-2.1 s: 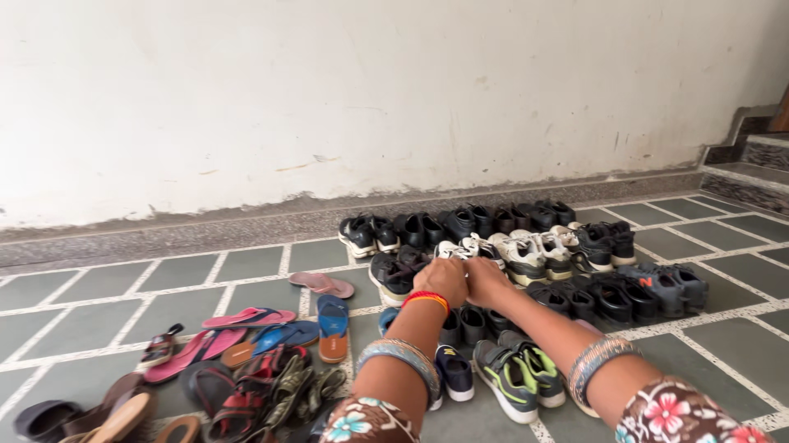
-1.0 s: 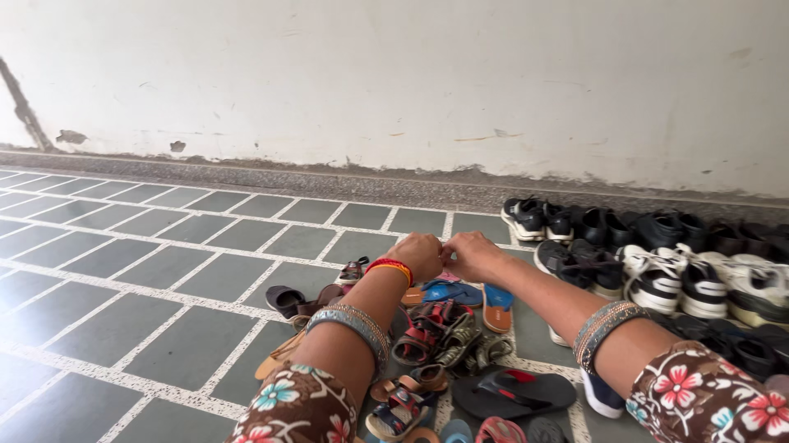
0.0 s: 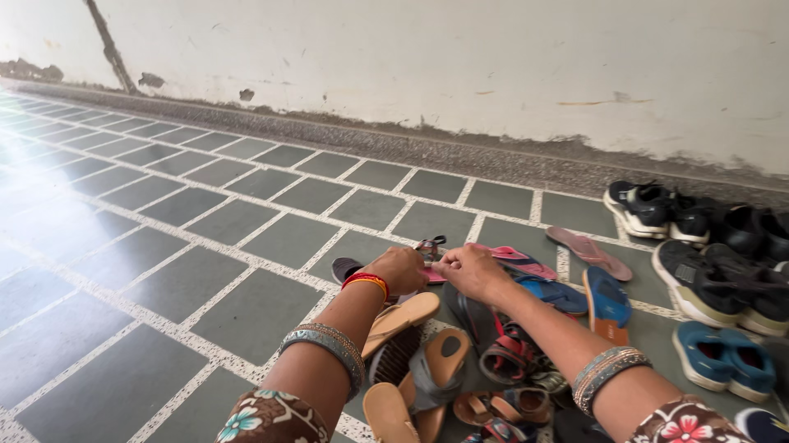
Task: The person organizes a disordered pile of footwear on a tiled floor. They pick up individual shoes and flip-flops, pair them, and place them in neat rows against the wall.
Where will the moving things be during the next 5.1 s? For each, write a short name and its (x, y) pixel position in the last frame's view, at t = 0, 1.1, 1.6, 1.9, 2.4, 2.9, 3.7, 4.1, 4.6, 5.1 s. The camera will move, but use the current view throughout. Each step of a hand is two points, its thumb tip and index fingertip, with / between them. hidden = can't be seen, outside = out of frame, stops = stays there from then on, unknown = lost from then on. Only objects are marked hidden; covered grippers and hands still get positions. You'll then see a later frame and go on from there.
brown leather sandal: (394, 354) (394, 354) (414, 336) (403, 336) (426, 292) (456, 300) (574, 242) (695, 232) outside outside
tan thong sandal: (394, 322) (353, 323) (355, 323) (345, 325) (341, 320) (368, 361) (368, 361) (368, 361) hidden hidden
left hand: (424, 277)/(418, 274) (395, 314)/(395, 305) (396, 319)/(396, 304) (393, 323)/(385, 299) (393, 317)/(385, 295) (438, 307)/(434, 299) (598, 284)/(568, 258) (720, 290)/(667, 256) outside outside
right hand: (435, 268)/(445, 271) (418, 289)/(438, 285) (419, 287)/(421, 294) (403, 289)/(418, 298) (435, 263)/(454, 265) (465, 295)/(469, 283) (603, 261)/(630, 219) (735, 298)/(756, 256) outside outside

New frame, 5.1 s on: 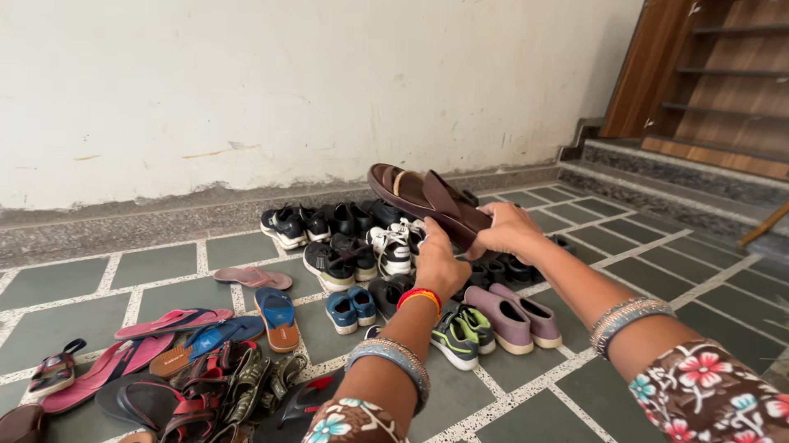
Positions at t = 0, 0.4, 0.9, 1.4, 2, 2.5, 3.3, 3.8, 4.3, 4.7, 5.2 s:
brown leather sandal: (429, 204) (501, 211) (577, 237) (586, 277) (586, 305) (579, 312) (587, 309) (587, 309) hidden hidden hidden
left hand: (461, 266)/(421, 218) (522, 274)/(501, 237) (596, 306)/(586, 277) (600, 336)/(594, 307) (581, 340)/(577, 326) (580, 348)/(573, 327) (554, 319)/(546, 298) (483, 308)/(475, 292) (345, 332)/(343, 320) (207, 428)/(203, 408) outside
right hand: (471, 257)/(480, 214) (531, 256)/(538, 224) (600, 274)/(609, 255) (598, 311)/(615, 295) (594, 335)/(614, 330) (590, 336)/(615, 338) (545, 299)/(551, 293) (480, 292)/(482, 285) (337, 321)/(341, 315) (218, 401)/(213, 394) outside/(112, 442)

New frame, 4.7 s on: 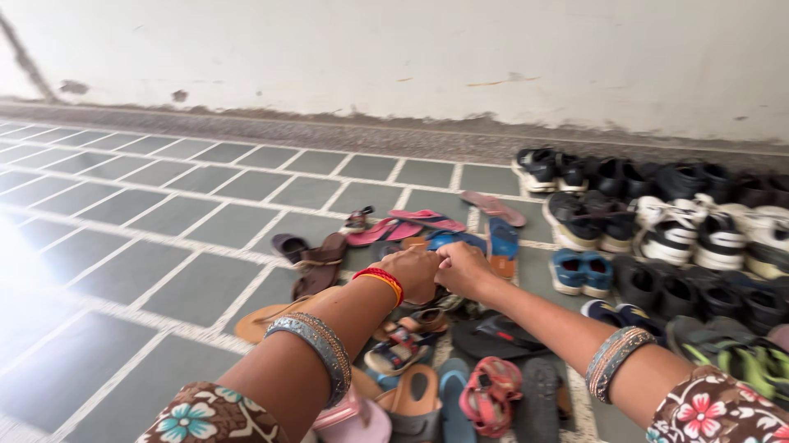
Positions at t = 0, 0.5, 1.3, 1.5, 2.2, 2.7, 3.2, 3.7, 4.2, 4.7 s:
brown leather sandal: (320, 265) (320, 265) (320, 265) (320, 265) (320, 265) (320, 265) (322, 261) (318, 256) (322, 236) (359, 194)
left hand: (425, 289)/(427, 276) (358, 284)/(367, 272) (395, 260)/(397, 250) (386, 253)/(386, 242) (300, 287)/(296, 282) (312, 290)/(293, 287) (320, 289)/(314, 285) (308, 271)/(298, 274) (293, 225)/(283, 229) (309, 154)/(293, 165)
right hand: (437, 276)/(436, 271) (373, 272)/(374, 268) (434, 239)/(437, 243) (420, 241)/(423, 245) (321, 272)/(322, 265) (325, 295)/(329, 277) (329, 291)/(336, 264) (325, 295)/(336, 266) (349, 260)/(361, 227) (398, 247)/(406, 192)

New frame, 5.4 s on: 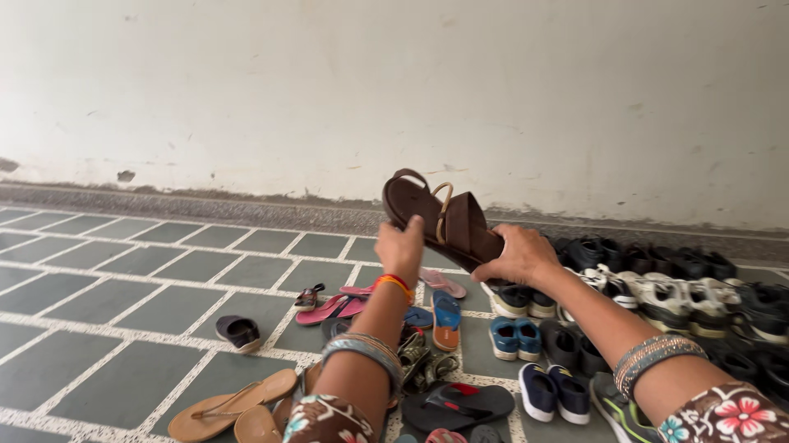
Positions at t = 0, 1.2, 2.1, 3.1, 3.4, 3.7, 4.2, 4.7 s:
brown leather sandal: (444, 224) outside outside outside outside outside outside outside
left hand: (418, 219)/(397, 229) outside outside outside outside outside outside (716, 376)/(704, 365)
right hand: (479, 282)/(493, 240) outside outside outside outside outside outside (719, 378)/(727, 366)

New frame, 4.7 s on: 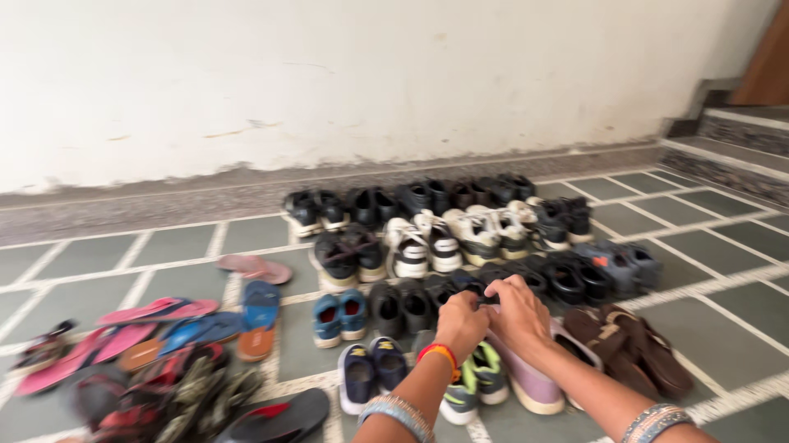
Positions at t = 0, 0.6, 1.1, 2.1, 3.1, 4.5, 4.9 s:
blue and orange flip-flop: (259, 319) (259, 319) (259, 319) (259, 319) (254, 301) (381, 127) (531, 99)
left hand: (483, 308)/(476, 297) (344, 285)/(345, 278) (227, 283)/(232, 279) (218, 312)/(219, 313) (236, 331)/(232, 331) (404, 189)/(398, 180) (586, 176)/(569, 161)
right hand: (485, 310)/(491, 295) (338, 286)/(344, 278) (217, 285)/(233, 277) (251, 325)/(258, 327) (268, 323)/(273, 326) (436, 166)/(431, 169) (604, 146)/(597, 149)

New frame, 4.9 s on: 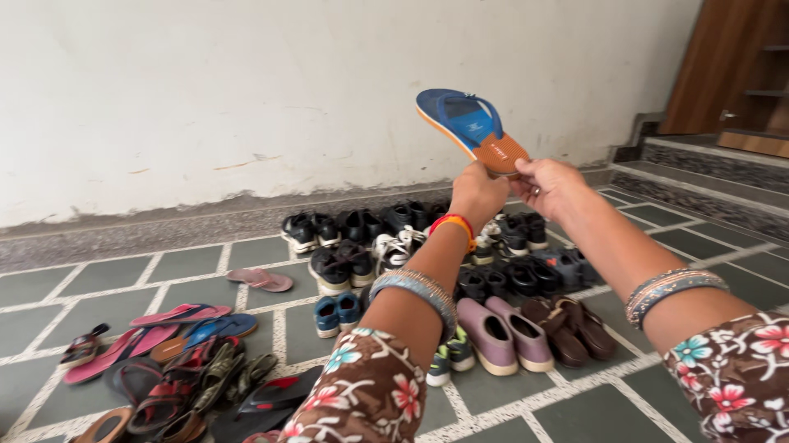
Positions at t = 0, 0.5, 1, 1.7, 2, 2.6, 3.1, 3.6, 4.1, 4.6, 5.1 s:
blue and orange flip-flop: (471, 130) (576, 142) (641, 156) (646, 209) (652, 221) (635, 279) (632, 308) (634, 320) (627, 311) (634, 298) (634, 298)
left hand: (502, 179)/(494, 170) (607, 186)/(597, 178) (676, 191)/(660, 184) (632, 231)/(618, 222) (647, 241)/(634, 233) (626, 285)/(613, 278) (623, 304)/(611, 296) (625, 311)/(612, 305) (622, 307)/(607, 299) (589, 281)/(579, 272) (517, 253)/(508, 248)
right hand: (519, 160)/(516, 163) (628, 172)/(623, 173) (700, 186)/(698, 191) (688, 223)/(692, 223) (688, 232)/(692, 232) (666, 294)/(667, 297) (660, 327)/(663, 330) (668, 346)/(669, 348) (651, 329)/(655, 331) (588, 277)/(589, 280) (513, 239)/(513, 242)

